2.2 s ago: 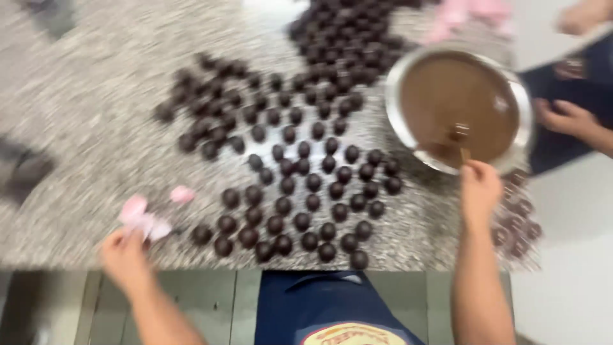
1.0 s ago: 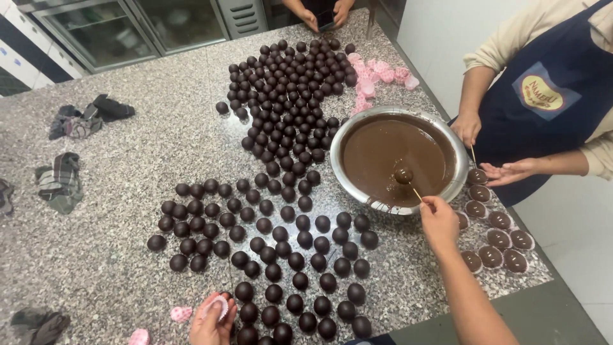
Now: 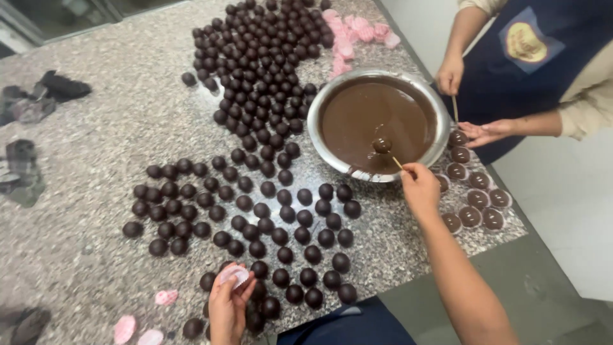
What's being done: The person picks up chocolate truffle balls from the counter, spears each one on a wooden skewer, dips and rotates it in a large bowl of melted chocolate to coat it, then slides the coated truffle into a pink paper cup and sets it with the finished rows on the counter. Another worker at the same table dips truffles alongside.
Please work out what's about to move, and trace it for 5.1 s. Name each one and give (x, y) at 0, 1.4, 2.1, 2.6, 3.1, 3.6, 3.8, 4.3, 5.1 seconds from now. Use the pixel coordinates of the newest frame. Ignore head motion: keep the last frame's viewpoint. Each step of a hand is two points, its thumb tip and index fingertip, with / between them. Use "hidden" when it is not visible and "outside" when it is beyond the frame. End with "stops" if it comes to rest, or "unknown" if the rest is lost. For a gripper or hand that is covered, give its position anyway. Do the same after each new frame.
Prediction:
wooden skewer: (397, 163) (385, 174) (384, 180) (360, 205) (347, 231) (326, 246) (294, 265) outside outside
chocolate truffle ball: (382, 145) (368, 160) (364, 164) (338, 191) (320, 223) (302, 238) (270, 257) (97, 343) outside
pink paper cup: (235, 277) (300, 255) (316, 230) (325, 219) (321, 226) (303, 239) (271, 259) (95, 344) outside
left hand: (231, 279)/(233, 265) (288, 245)/(300, 240) (303, 218)/(320, 220) (306, 206)/(328, 210) (298, 214)/(323, 216) (277, 231)/(301, 229) (242, 252)/(268, 247) outside/(89, 335) outside
right hand: (402, 172)/(405, 166) (394, 183)/(398, 174) (392, 188)/(395, 179) (374, 214)/(375, 202) (356, 241)/(356, 228) (337, 254)/(336, 243) (304, 273)/(303, 264) outside outside

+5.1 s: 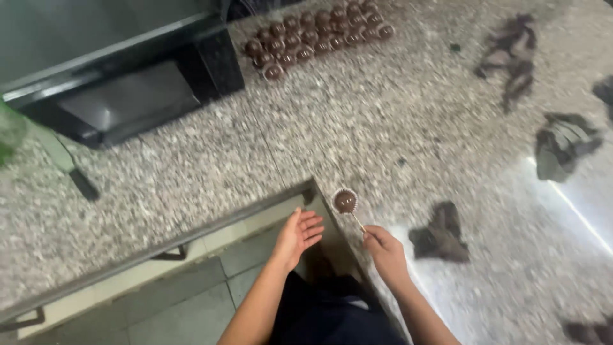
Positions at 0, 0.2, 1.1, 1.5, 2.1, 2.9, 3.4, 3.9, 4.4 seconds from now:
wooden skewer: (359, 223) (338, 154) (298, 97) (292, 95) (294, 99) (370, 163) (422, 272) outside outside
chocolate truffle ball: (345, 201) (324, 137) (289, 84) (284, 82) (279, 98) (279, 98) (279, 98) hidden hidden
pink paper cup: (345, 202) (324, 138) (288, 84) (284, 82) (278, 98) (278, 98) (278, 98) hidden hidden
left hand: (296, 209)/(315, 213) (283, 154)/(302, 160) (266, 82)/(296, 90) (265, 79)/(295, 88) (263, 79)/(293, 87) (247, 91)/(277, 94) (395, 203)/(423, 211) outside outside
right hand: (367, 234)/(363, 229) (345, 166)/(343, 164) (303, 105)/(303, 100) (296, 105)/(297, 100) (297, 108)/(303, 106) (371, 178)/(374, 179) (421, 298)/(421, 298) outside outside

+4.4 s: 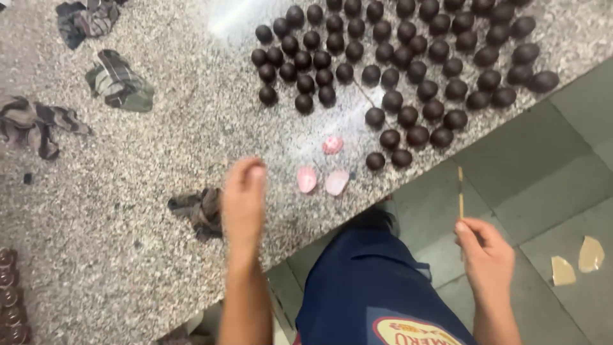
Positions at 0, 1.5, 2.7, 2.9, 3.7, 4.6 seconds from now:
wooden skewer: (461, 196) (470, 85) (485, 83) (504, 80) (596, 86) (604, 77)
pink patterned paper cup stack: (306, 178) (300, 154) (295, 151) (305, 150) (346, 145) (346, 145)
pink paper cup: hidden hidden (281, 159) (308, 141) (564, 66) (591, 80)
left hand: (255, 174)/(252, 163) (295, 161)/(292, 161) (286, 156)/(278, 157) (311, 136)/(305, 133) (563, 55)/(563, 52) (594, 75)/(587, 73)
right hand: (458, 224)/(458, 219) (482, 106)/(483, 107) (500, 104)/(500, 103) (517, 102)/(517, 101) outside/(610, 101) outside

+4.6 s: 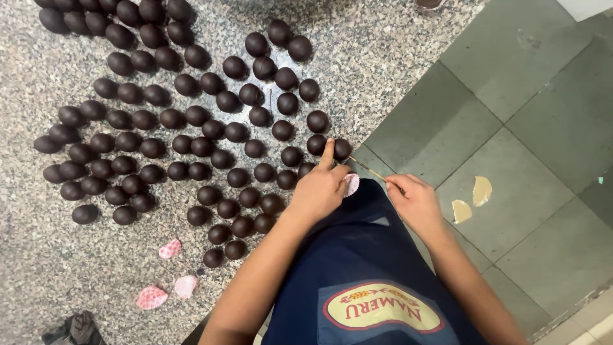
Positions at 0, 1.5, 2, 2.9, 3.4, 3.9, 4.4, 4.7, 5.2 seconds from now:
wooden skewer: (369, 170) (366, 157) (349, 113) outside outside outside outside outside outside
chocolate truffle ball: (340, 149) (345, 143) (321, 92) outside outside outside outside outside outside
pink paper cup: (350, 184) (354, 195) (267, 204) (286, 227) (279, 227) (280, 218) (282, 218) (282, 216) (283, 213)
left hand: (349, 181)/(349, 173) (352, 192)/(356, 182) (266, 203)/(267, 187) (280, 230)/(272, 221) (271, 230)/(265, 220) (271, 219)/(266, 208) (272, 219)/(267, 208) (272, 216)/(268, 205) (273, 212)/(270, 202)
right hand: (389, 183)/(388, 178) (379, 167)/(375, 160) (363, 125)/(359, 119) outside outside outside outside outside outside

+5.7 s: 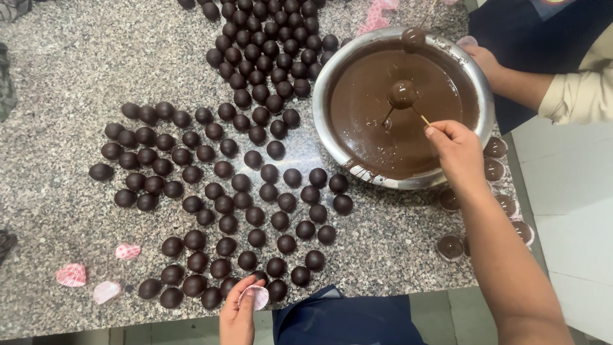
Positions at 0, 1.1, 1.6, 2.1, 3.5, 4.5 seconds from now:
wooden skewer: (421, 116) (414, 138) (403, 149) (410, 147) (401, 148) (399, 148)
chocolate truffle ball: (402, 93) (394, 115) (383, 131) (390, 126) (381, 128) (378, 129)
left hand: (249, 291)/(253, 278) (251, 290)/(256, 277) (254, 290)/(259, 278) (254, 290)/(259, 277) (259, 290)/(263, 278) (261, 292)/(266, 281)
right hand: (429, 131)/(426, 132) (422, 152)/(418, 152) (415, 159)/(412, 160) (418, 160)/(415, 160) (409, 161)/(405, 163) (407, 160)/(404, 161)

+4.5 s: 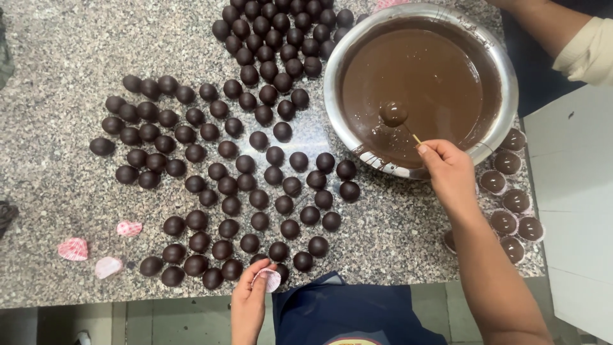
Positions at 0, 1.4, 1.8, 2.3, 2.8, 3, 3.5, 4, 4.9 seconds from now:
wooden skewer: (414, 135) (404, 144) (402, 145) (405, 147) (402, 150) (397, 153) (386, 159) (349, 183) (301, 225)
chocolate truffle ball: (393, 113) (381, 122) (380, 124) (383, 124) (379, 128) (375, 133) (362, 139) (322, 168) (270, 221)
pink paper cup: (268, 280) (270, 277) (272, 275) (272, 276) (272, 277) (273, 275) (294, 243) (289, 209) (268, 223)
left hand: (262, 273)/(268, 262) (264, 271)/(270, 258) (265, 270)/(272, 257) (265, 271)/(272, 258) (265, 269)/(273, 258) (267, 266)/(275, 256) (290, 241)/(294, 219) (266, 199)/(288, 192) (232, 222)/(258, 207)
right hand: (421, 148)/(418, 149) (412, 156)/(411, 157) (412, 157)/(409, 158) (413, 158)/(411, 159) (411, 159)/(409, 160) (407, 163)/(406, 164) (396, 168)/(394, 169) (362, 192)/(359, 193) (312, 231)/(312, 233)

